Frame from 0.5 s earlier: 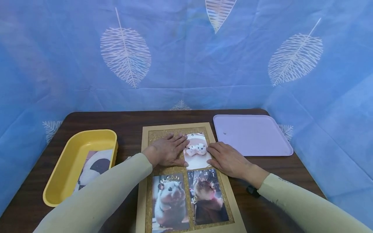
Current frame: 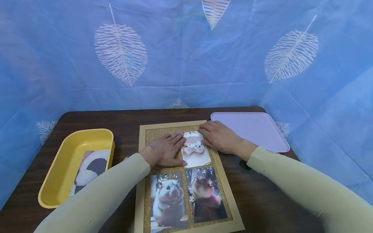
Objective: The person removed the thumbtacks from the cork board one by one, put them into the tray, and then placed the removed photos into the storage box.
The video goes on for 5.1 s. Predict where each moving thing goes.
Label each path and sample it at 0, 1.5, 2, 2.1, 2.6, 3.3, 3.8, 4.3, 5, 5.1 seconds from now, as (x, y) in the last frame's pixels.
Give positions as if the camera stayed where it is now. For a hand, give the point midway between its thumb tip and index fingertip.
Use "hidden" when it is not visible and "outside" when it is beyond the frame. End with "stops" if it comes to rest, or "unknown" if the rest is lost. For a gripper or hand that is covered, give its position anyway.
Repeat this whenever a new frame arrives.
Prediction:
right hand: (204, 136) (192, 135) stops

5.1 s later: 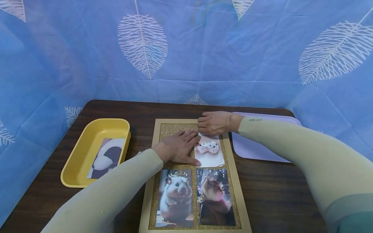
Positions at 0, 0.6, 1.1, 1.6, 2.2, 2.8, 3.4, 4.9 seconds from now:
right hand: (208, 132) (205, 133) (206, 133) (205, 133) (206, 133) (206, 130) (212, 124) (259, 129)

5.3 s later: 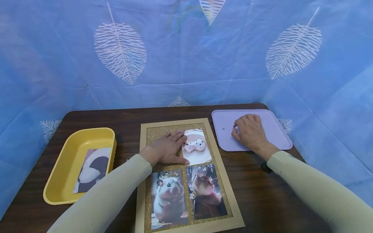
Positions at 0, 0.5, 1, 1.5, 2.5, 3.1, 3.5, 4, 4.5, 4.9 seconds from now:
small metal thumbtack: (234, 127) hidden hidden hidden hidden (229, 135) stops
right hand: (241, 126) (240, 126) (238, 127) (235, 127) (212, 139) (207, 148) stops

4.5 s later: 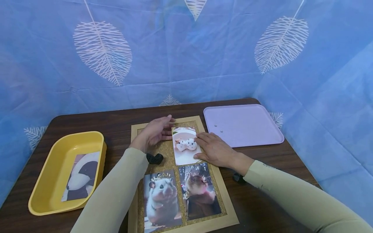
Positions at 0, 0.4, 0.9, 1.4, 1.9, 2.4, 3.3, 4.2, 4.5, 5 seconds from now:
photo of two white hamsters on a pink plate: (186, 145) (186, 145) (187, 145) (186, 144) (182, 140) (177, 138) (154, 136) (95, 145) (77, 151) (65, 159)
left hand: (178, 119) (180, 128) (181, 133) (181, 133) (176, 129) (170, 126) (146, 123) (90, 130) (72, 138) (61, 145)

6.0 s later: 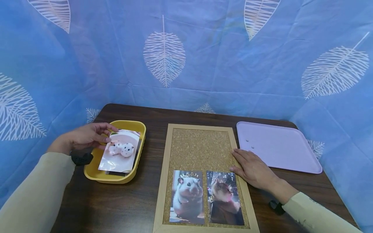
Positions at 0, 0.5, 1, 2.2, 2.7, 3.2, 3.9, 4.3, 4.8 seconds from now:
left hand: (120, 137) (123, 140) (124, 141) (123, 143) (123, 139) (144, 143) (178, 174) (185, 183) unknown

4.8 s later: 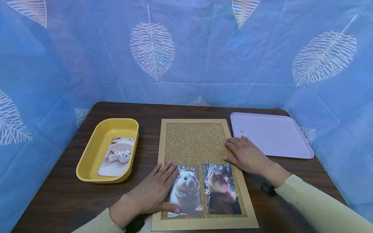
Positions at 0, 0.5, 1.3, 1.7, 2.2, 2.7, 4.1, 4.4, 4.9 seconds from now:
right hand: (229, 150) (208, 152) (187, 164) (184, 167) (184, 166) (183, 169) (182, 166) stops

